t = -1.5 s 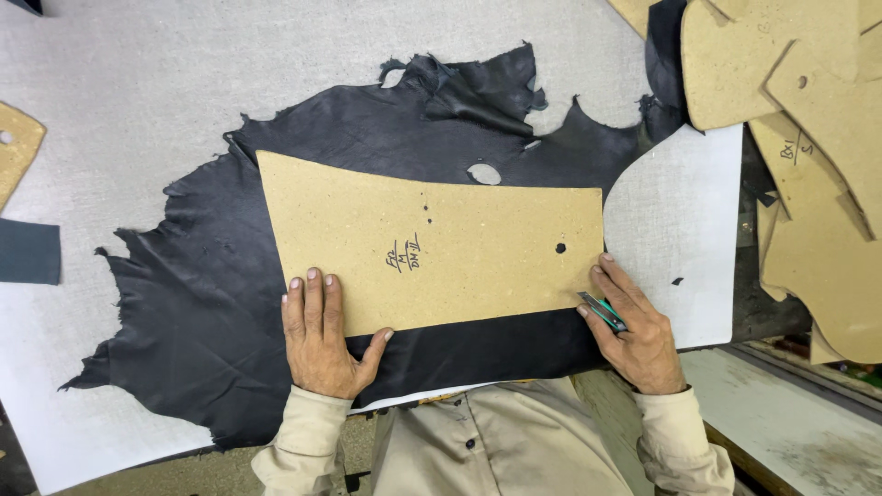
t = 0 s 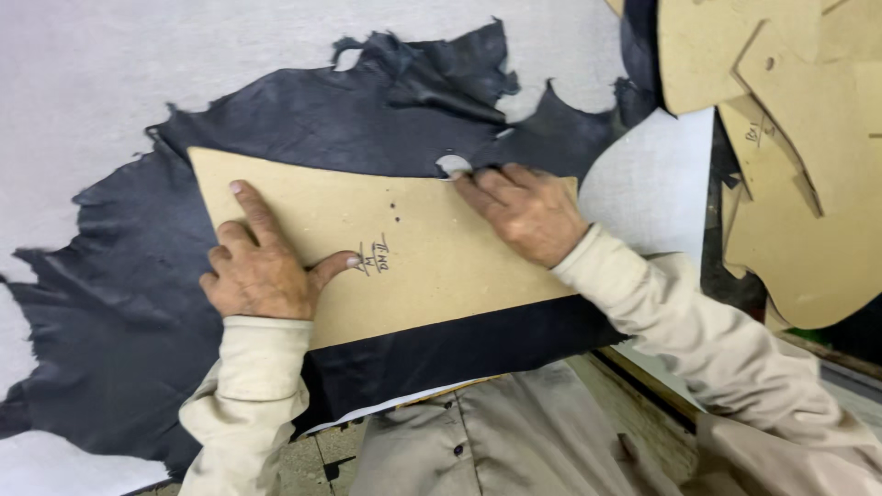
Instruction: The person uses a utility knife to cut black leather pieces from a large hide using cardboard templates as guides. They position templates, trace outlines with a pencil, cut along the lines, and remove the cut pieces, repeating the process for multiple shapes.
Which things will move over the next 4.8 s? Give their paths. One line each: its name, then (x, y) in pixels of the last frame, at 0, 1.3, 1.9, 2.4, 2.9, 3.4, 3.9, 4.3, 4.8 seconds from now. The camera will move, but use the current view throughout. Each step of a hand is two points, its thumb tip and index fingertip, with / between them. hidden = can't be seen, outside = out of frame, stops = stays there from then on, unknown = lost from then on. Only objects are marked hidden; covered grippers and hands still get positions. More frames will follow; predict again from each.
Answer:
green utility knife: hidden (579, 306) (609, 308) (280, 349) (400, 339) (695, 288) (530, 360) (466, 381) (319, 336)
left hand: (355, 273)/(229, 185) (505, 278)/(513, 190) (310, 301)/(320, 215) (297, 296)/(371, 200) (278, 314)/(338, 219) (246, 331)/(300, 230) (281, 305)/(344, 214) (311, 292)/(371, 198) (333, 180)/(354, 164)
right hand: (491, 204)/(463, 174) (575, 328)/(585, 307) (607, 317)/(614, 296) (320, 366)/(289, 348) (329, 362)/(310, 338) (635, 299)/(617, 281) (523, 354)/(537, 339) (458, 375)/(474, 359) (312, 336)/(319, 313)

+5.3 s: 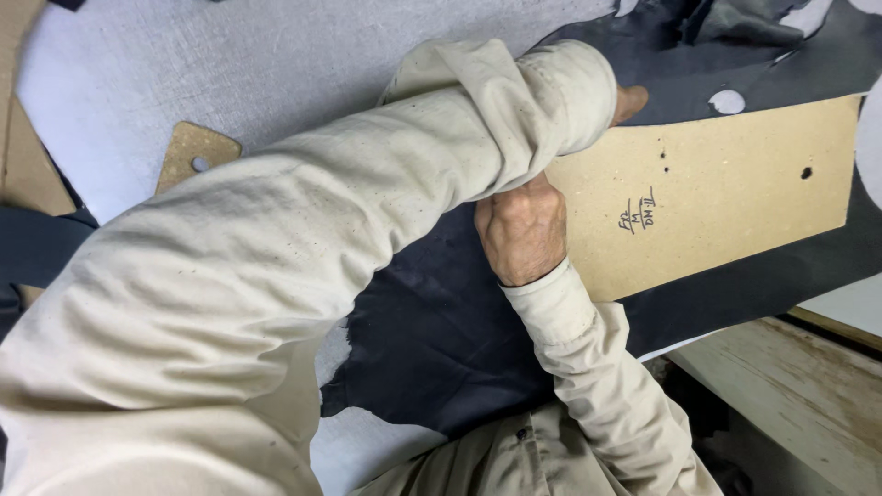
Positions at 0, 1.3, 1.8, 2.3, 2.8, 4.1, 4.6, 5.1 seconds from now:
large tapered cardboard template: (675, 200) (675, 200) (643, 188) (752, 111) (729, 107) (642, 132) (641, 142) (641, 142)
green utility knife: hidden (556, 365) (795, 200) outside outside hidden (570, 272) (517, 322)
left hand: (626, 114)/(622, 98) (523, 258)/(593, 172) (538, 310)/(490, 248) (512, 244)/(469, 220) (506, 210)/(475, 210) (515, 230)/(486, 235) (226, 469)/(210, 461) (56, 380)/(30, 390)
right hand: (487, 185)/(493, 162) (551, 374)/(556, 348) (757, 199)/(833, 170) outside outside (754, 152)/(798, 123) (537, 261)/(546, 238) (503, 314)/(505, 293)

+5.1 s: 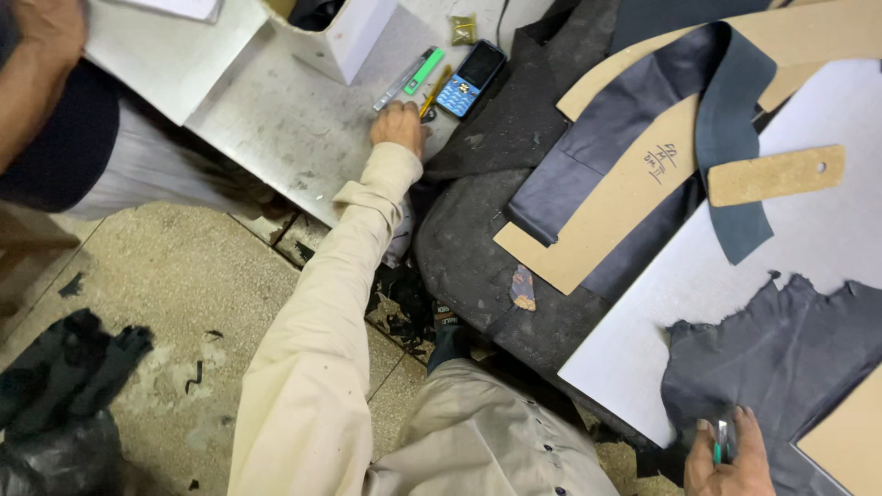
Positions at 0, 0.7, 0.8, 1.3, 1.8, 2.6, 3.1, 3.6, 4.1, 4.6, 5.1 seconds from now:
large tapered cardboard template: (852, 444) (852, 444) (852, 444) (818, 423) (815, 437) (837, 452) (856, 461) (863, 460) (877, 459) outside outside
green utility knife: (721, 444) outside outside outside outside outside outside outside outside outside outside
yellow pencil: (434, 92) outside outside outside outside outside outside outside outside outside outside
left hand: (433, 117)/(417, 102) (646, 472)/(653, 455) outside (774, 445)/(786, 420) (754, 443)/(769, 419) (748, 441)/(764, 423) (753, 442)/(773, 427) (748, 438)/(764, 424) (743, 437)/(757, 421) (756, 446)/(774, 427) outside/(866, 458)
right hand: (714, 428)/(736, 419) (686, 495)/(705, 457) outside outside outside outside outside outside outside outside outside

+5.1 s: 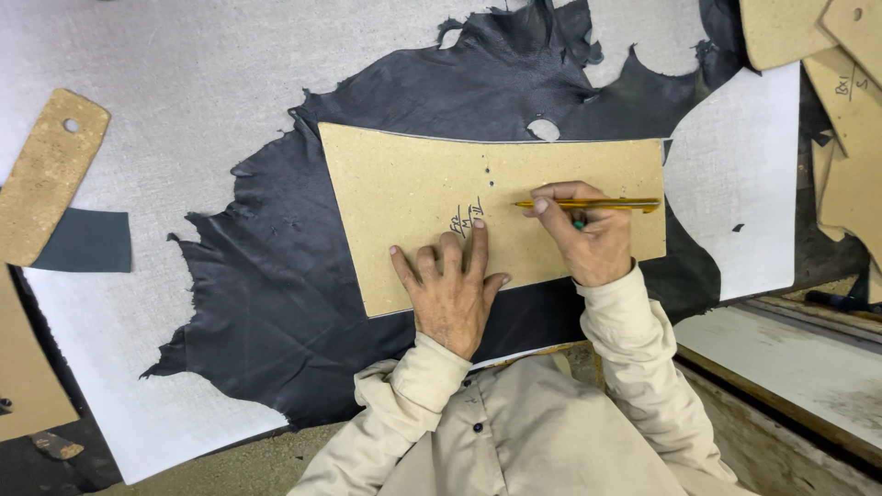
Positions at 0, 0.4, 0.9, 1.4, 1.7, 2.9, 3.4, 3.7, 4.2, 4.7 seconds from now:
large tapered cardboard template: (493, 214) (493, 214) (493, 214) (493, 214) (500, 213) (51, 137) stops
green utility knife: (579, 222) (547, 215) (549, 204) (586, 197) hidden hidden hidden hidden hidden hidden
yellow pencil: (587, 204) (547, 206) (549, 192) (588, 186) (630, 252) (703, 160) (774, 135) (761, 184) (770, 209) hidden
tapered black leather panel: hidden hidden hidden hidden hidden (496, 202) (554, 187) (559, 197) (578, 184) (521, 191)
left hand: (508, 280)/(479, 225) (511, 283)/(483, 229) (511, 281)/(485, 229) (506, 281)/(480, 226) (434, 286)/(372, 247) (298, 287)/(287, 269) (345, 241)/(328, 222) (440, 246)/(392, 233) (477, 231)/(451, 227) (332, 229)/(312, 249)
right hand: (542, 204)/(539, 197) (512, 198)/(513, 185) (514, 189)/(514, 177) (542, 185)/(544, 176) (611, 233)/(614, 211) (670, 168)/(684, 164) (716, 150)/(719, 150) (700, 194)/(714, 201) (713, 190)/(725, 198) (692, 138)/(708, 142)

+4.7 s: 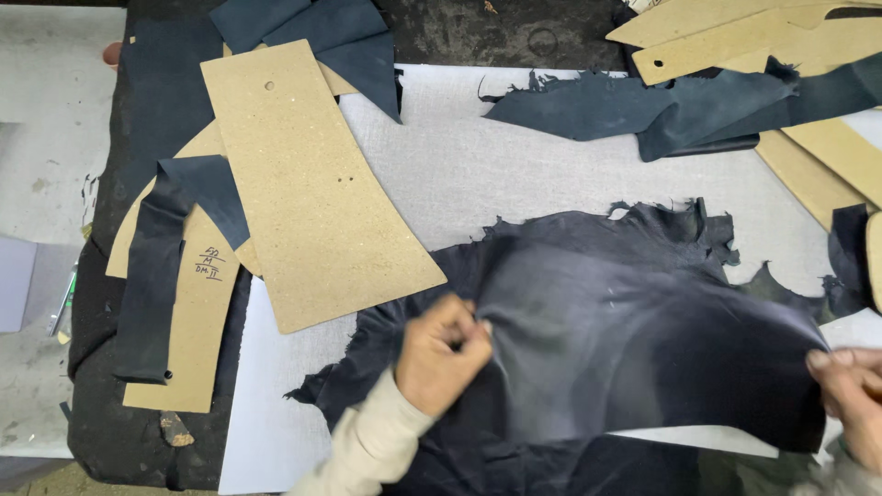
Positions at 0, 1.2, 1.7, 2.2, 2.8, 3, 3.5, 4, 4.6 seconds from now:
yellow pencil: hidden (864, 435) (851, 406) (803, 442) (795, 426) (797, 437) (827, 482) outside (603, 477)
large black leather hide: (379, 351) (449, 368) (449, 307) (435, 298) (411, 359) (422, 352) (460, 391) (597, 406) (597, 406)
tapered black leather panel: (641, 351) (476, 53) stops
left hand: (488, 332)/(468, 344) (402, 318)/(385, 322) (343, 234)/(352, 226) (390, 365)/(350, 356) (373, 419)/(357, 402) (470, 440)/(433, 383) outside/(693, 399) outside/(693, 413) (584, 493)/(584, 467)
right hand: (806, 356)/(823, 366) (800, 413)/(810, 428) (791, 380)/(836, 379) (758, 422)/(777, 435) (768, 416)/(788, 428) (777, 422)/(799, 438) (797, 452)/(807, 457) (846, 463)/(852, 442) (608, 474)/(606, 439)

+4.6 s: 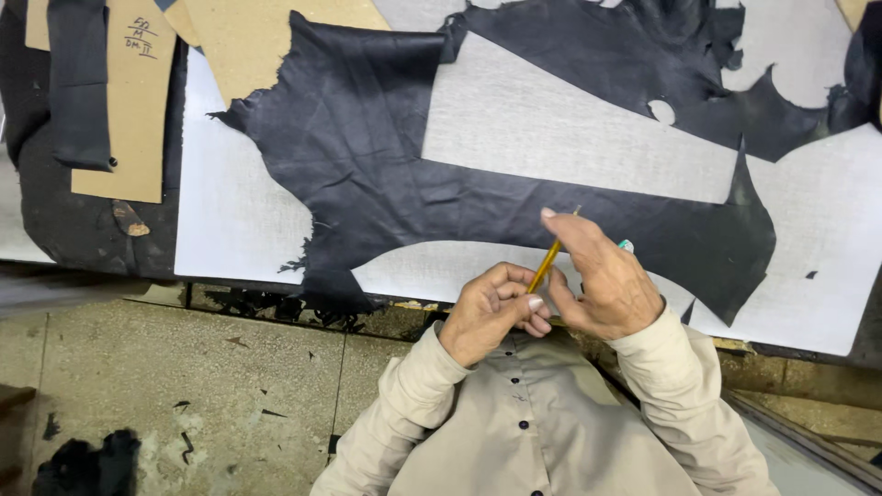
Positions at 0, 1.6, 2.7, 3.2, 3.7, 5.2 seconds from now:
green utility knife: (626, 247) (836, 399) outside outside outside (716, 320)
yellow pencil: (549, 259) hidden hidden hidden (304, 159) (304, 159)
curved cardboard template: outside outside outside (814, 202) stops
small rectangular cardboard template: hidden hidden outside outside hidden (647, 233)
left hand: (534, 298)/(538, 281) (472, 206)/(445, 161) (677, 266)/(654, 195) (675, 267)/(664, 195) (567, 274)/(537, 207) (530, 253)/(534, 215)
right hand: (558, 271)/(556, 217) (832, 370)/(874, 370) outside outside outside (709, 313)/(731, 283)

